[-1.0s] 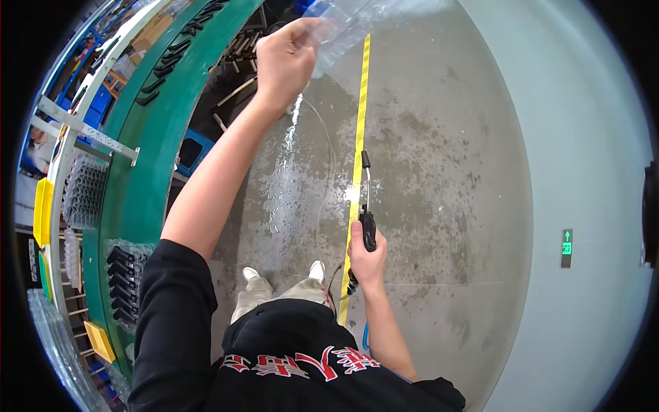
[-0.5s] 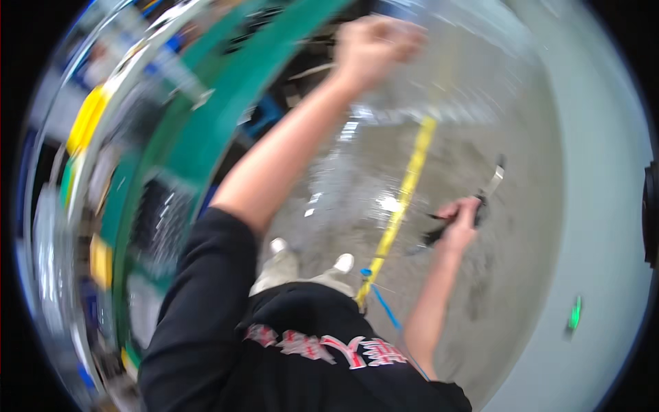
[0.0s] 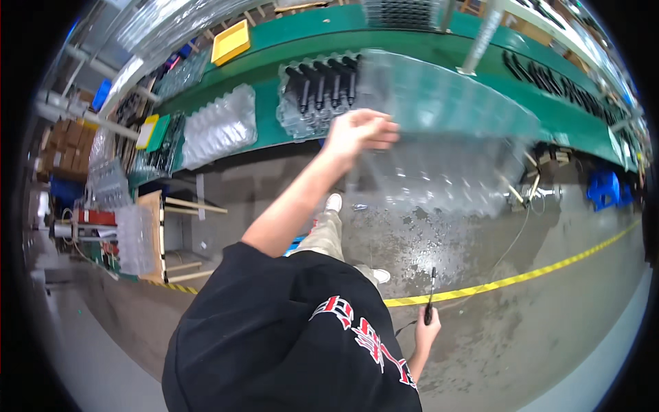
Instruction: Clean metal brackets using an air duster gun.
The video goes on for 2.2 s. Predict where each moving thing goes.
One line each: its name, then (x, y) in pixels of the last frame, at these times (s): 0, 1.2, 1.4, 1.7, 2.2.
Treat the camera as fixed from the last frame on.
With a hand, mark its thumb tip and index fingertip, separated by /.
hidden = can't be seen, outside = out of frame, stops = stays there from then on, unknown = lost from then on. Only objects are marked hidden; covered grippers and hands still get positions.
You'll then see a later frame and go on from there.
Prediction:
black air duster gun: (429, 307) (391, 206) (384, 220) (382, 227) (379, 237)
empty clear plastic tray: (443, 134) (209, 124) (212, 121) stops
left hand: (381, 122)/(384, 121) (249, 102)/(233, 96) (260, 110)/(248, 98) (259, 113)/(249, 102) (309, 79)/(296, 76)
right hand: (424, 310)/(426, 310) (379, 209)/(386, 215) (373, 221)/(379, 227) (370, 227)/(375, 234) (368, 234)/(372, 241)

